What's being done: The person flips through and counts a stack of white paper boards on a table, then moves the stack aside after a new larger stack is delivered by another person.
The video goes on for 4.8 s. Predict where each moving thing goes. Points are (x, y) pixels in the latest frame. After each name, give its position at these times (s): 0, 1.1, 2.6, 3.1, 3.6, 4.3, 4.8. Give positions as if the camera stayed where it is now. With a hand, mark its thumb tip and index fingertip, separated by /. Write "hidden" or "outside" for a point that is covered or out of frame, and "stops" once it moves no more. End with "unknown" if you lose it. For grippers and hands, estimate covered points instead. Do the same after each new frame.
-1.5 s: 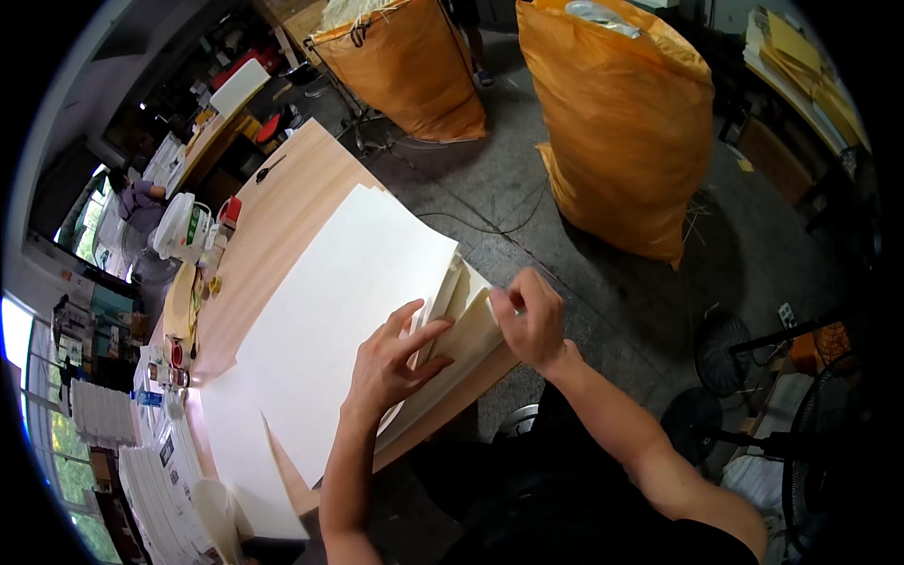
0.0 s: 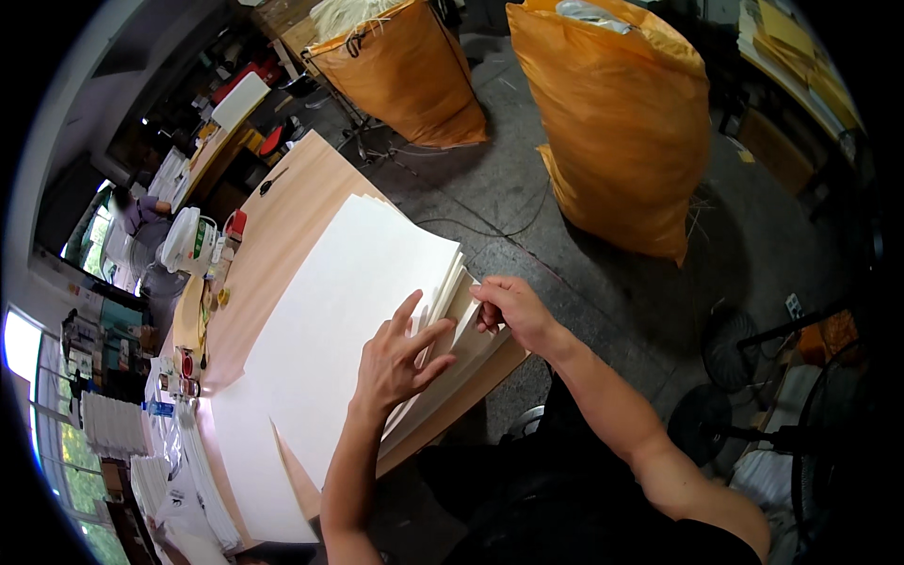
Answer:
fanned batch of white paper boards: (346, 322) (351, 318) (348, 318) (346, 317) (349, 326) (328, 345) (321, 362)
left hand: (445, 356)/(450, 324) (432, 354)/(451, 325) (435, 351)/(446, 323) (449, 365)/(447, 329) (450, 367)/(454, 334) (288, 504)/(300, 460) (298, 433)/(303, 414)
right hand: (474, 287)/(488, 308) (473, 290)/(483, 311) (472, 295)/(483, 316) (476, 285)/(482, 308) (446, 321)/(425, 322) (467, 301)/(445, 301) (456, 302)/(456, 285)

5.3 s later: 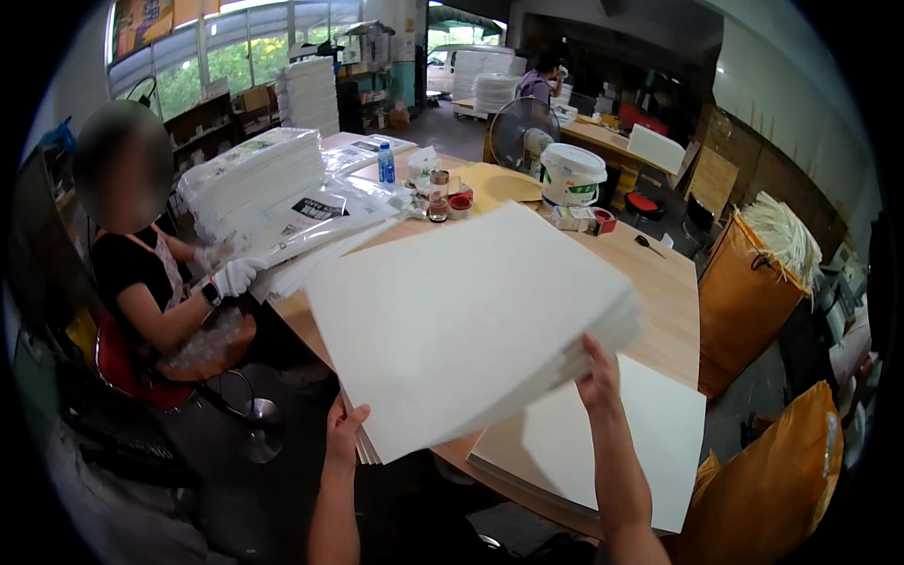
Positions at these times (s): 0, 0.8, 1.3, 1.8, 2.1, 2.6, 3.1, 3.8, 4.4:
fanned batch of white paper boards: (463, 325) (430, 325) stops
left hand: (366, 407)/(367, 383) (332, 397)/(324, 386) (631, 493)/(645, 493) (633, 517)/(652, 493) (629, 511)/(649, 485) (629, 517)/(648, 494) (632, 516)/(657, 496) (631, 511)/(657, 497) (619, 511)/(656, 499)
right hand: (586, 337)/(588, 324) (709, 497)/(710, 492) (668, 524)/(660, 534) (694, 492)/(685, 503) (697, 492)/(687, 506) (698, 489)/(686, 505) (697, 488)/(686, 504) (697, 489)/(687, 507) (626, 527)/(633, 513)

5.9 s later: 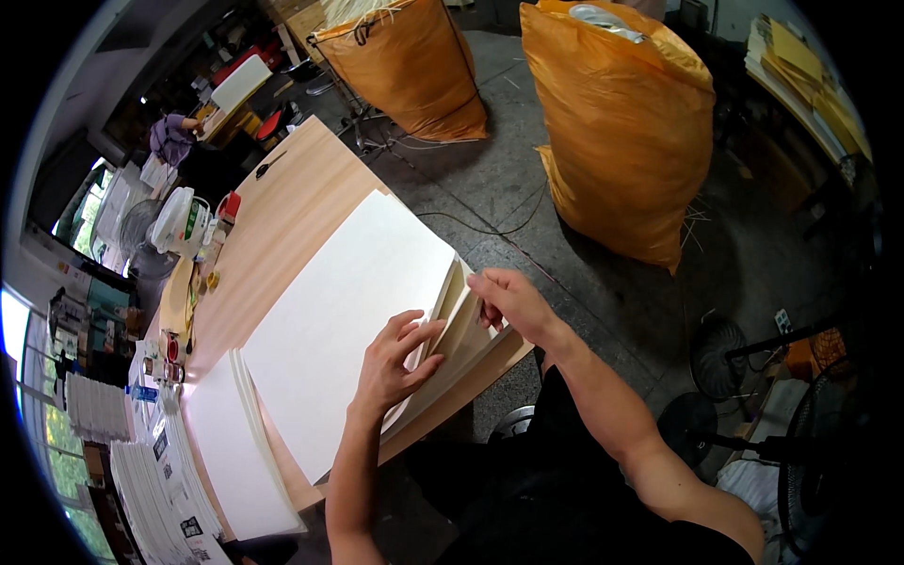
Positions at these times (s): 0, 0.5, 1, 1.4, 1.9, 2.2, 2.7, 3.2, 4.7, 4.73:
fanned batch of white paper boards: (347, 318) (350, 316) (351, 317) (351, 317) (352, 316) (356, 316) (360, 316) (374, 320) (231, 467) (230, 466)
left hand: (440, 356)/(442, 324) (450, 364)/(440, 333) (448, 359)/(447, 330) (449, 362)/(444, 330) (429, 347)/(441, 325) (447, 364)/(443, 331) (445, 361)/(444, 330) (392, 448)/(421, 434) (279, 525)/(276, 515) (280, 523)/(278, 513)
right hand: (471, 283)/(481, 305) (474, 281)/(485, 301) (472, 281)/(484, 303) (470, 280)/(482, 302) (467, 288)/(483, 307) (471, 282)/(478, 303) (447, 333)/(434, 331) (429, 338)/(416, 338) (243, 390)/(249, 387) (245, 392)/(249, 387)

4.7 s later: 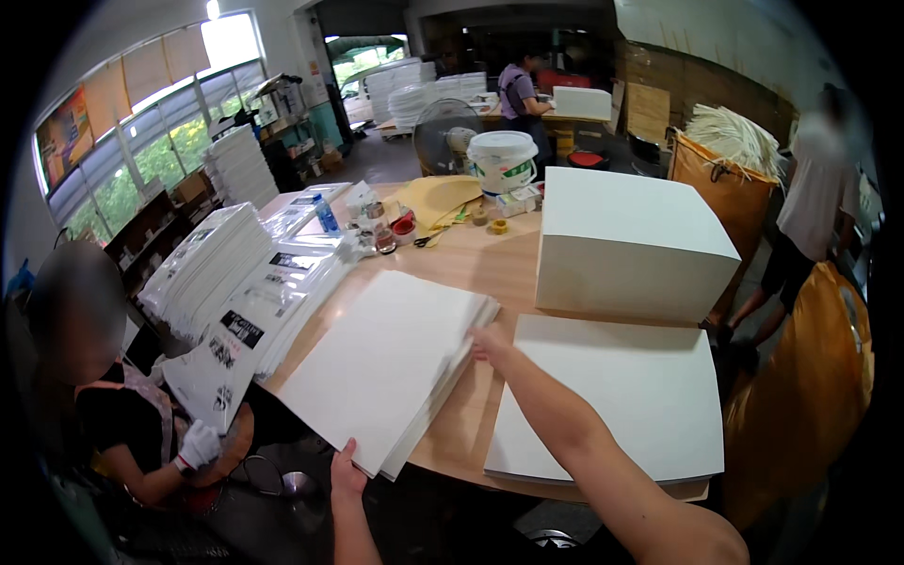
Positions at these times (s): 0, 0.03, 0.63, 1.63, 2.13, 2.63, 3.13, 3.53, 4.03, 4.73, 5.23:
fanned batch of white paper boards: (388, 364) (391, 364) (409, 354) stops
thin stack of white paper boards: (607, 400) (607, 400) (611, 401) (657, 474) (669, 154) (633, 208) (634, 205) hidden hidden hidden hidden
tall stack of white paper boards: (629, 251) (629, 251) (629, 251) (629, 251) (629, 251) (629, 251) (629, 251) (623, 245) (627, 255) (651, 377) (659, 368)
left hand: (348, 438)/(350, 426) (351, 437)/(354, 426) (457, 458)/(450, 447) (527, 513)/(513, 493) (560, 175)/(547, 180) (556, 196)/(544, 216) (528, 188)/(522, 207) (508, 272)/(517, 275) (496, 294)/(498, 294) (408, 436)/(424, 426) (404, 438)/(390, 414)
right hand: (466, 328)/(467, 330) (469, 332)/(471, 331) (710, 431)/(705, 439) (745, 504)/(738, 498) (784, 219)/(770, 221) (725, 224)/(716, 234) (735, 215)/(727, 229) (723, 281)/(705, 278) (728, 307)/(708, 302) (740, 466)/(718, 458) (754, 275)/(730, 274)

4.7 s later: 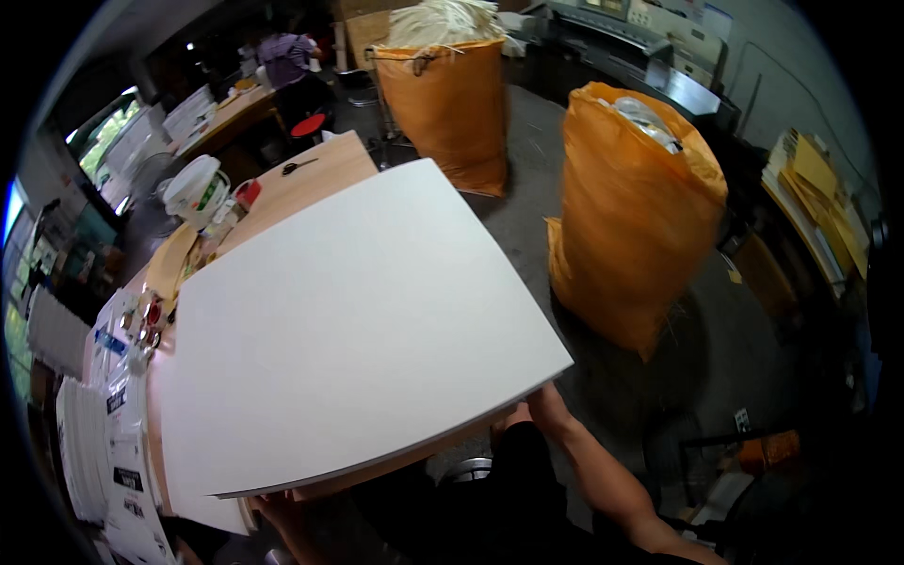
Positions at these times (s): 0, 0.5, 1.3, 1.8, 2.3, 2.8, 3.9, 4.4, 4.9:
tall stack of white paper boards: (367, 332) (309, 348) (367, 339) (369, 347) (340, 329) (316, 345) (342, 396) stops
left hand: (244, 490)/(254, 472) (213, 504)/(204, 488) (209, 505)/(208, 476) (257, 461)/(246, 459) (164, 500)/(174, 467) (176, 488)/(181, 470) (397, 347)/(402, 328) (421, 382)/(403, 323) (383, 350)/(387, 315)
right hand: (537, 362)/(515, 355) (443, 157)/(412, 175) (507, 239)/(473, 249) (522, 338)/(507, 329) (550, 490)/(549, 503) (536, 495)/(533, 509) (525, 290)/(550, 304) (496, 226)/(516, 258) (479, 232)/(503, 264)

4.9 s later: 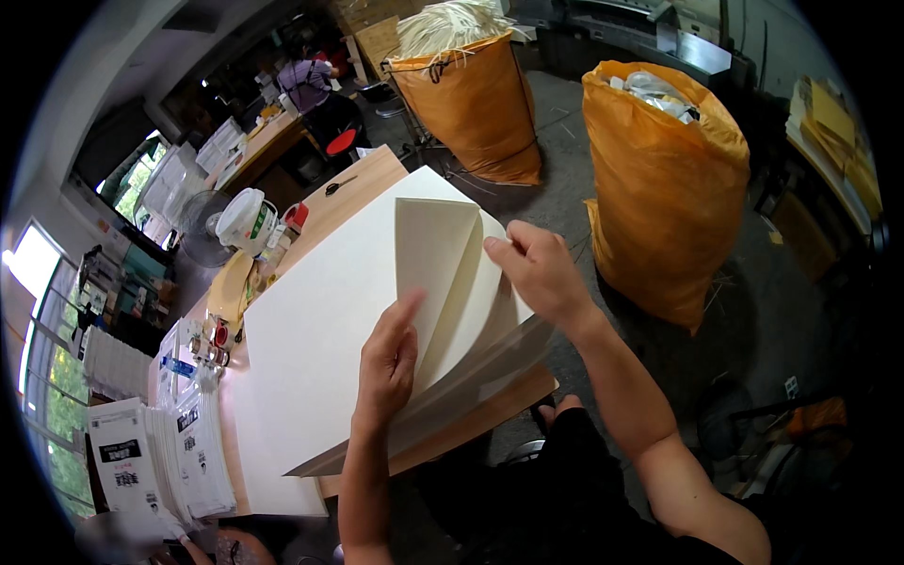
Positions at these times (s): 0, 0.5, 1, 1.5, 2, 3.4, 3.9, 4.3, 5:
small batch of white paper boards: (364, 304) (363, 303) (364, 302) (360, 306) (375, 300) (331, 417) (220, 453) (279, 433) (261, 490)
left hand: (429, 342)/(428, 314) (446, 349)/(433, 317) (447, 351)/(441, 313) (453, 353)/(448, 315) (461, 361)/(468, 315) (330, 531)/(322, 508) (269, 531)/(262, 521) (302, 488)/(303, 483) (244, 484)/(255, 459)
right hand: (491, 239)/(515, 262) (492, 228)/(514, 258) (500, 224)/(521, 256) (504, 223)/(523, 255) (478, 374)/(471, 338) (515, 333)/(505, 292) (570, 374)/(579, 354) (624, 425)/(631, 428) (593, 442)/(598, 446)

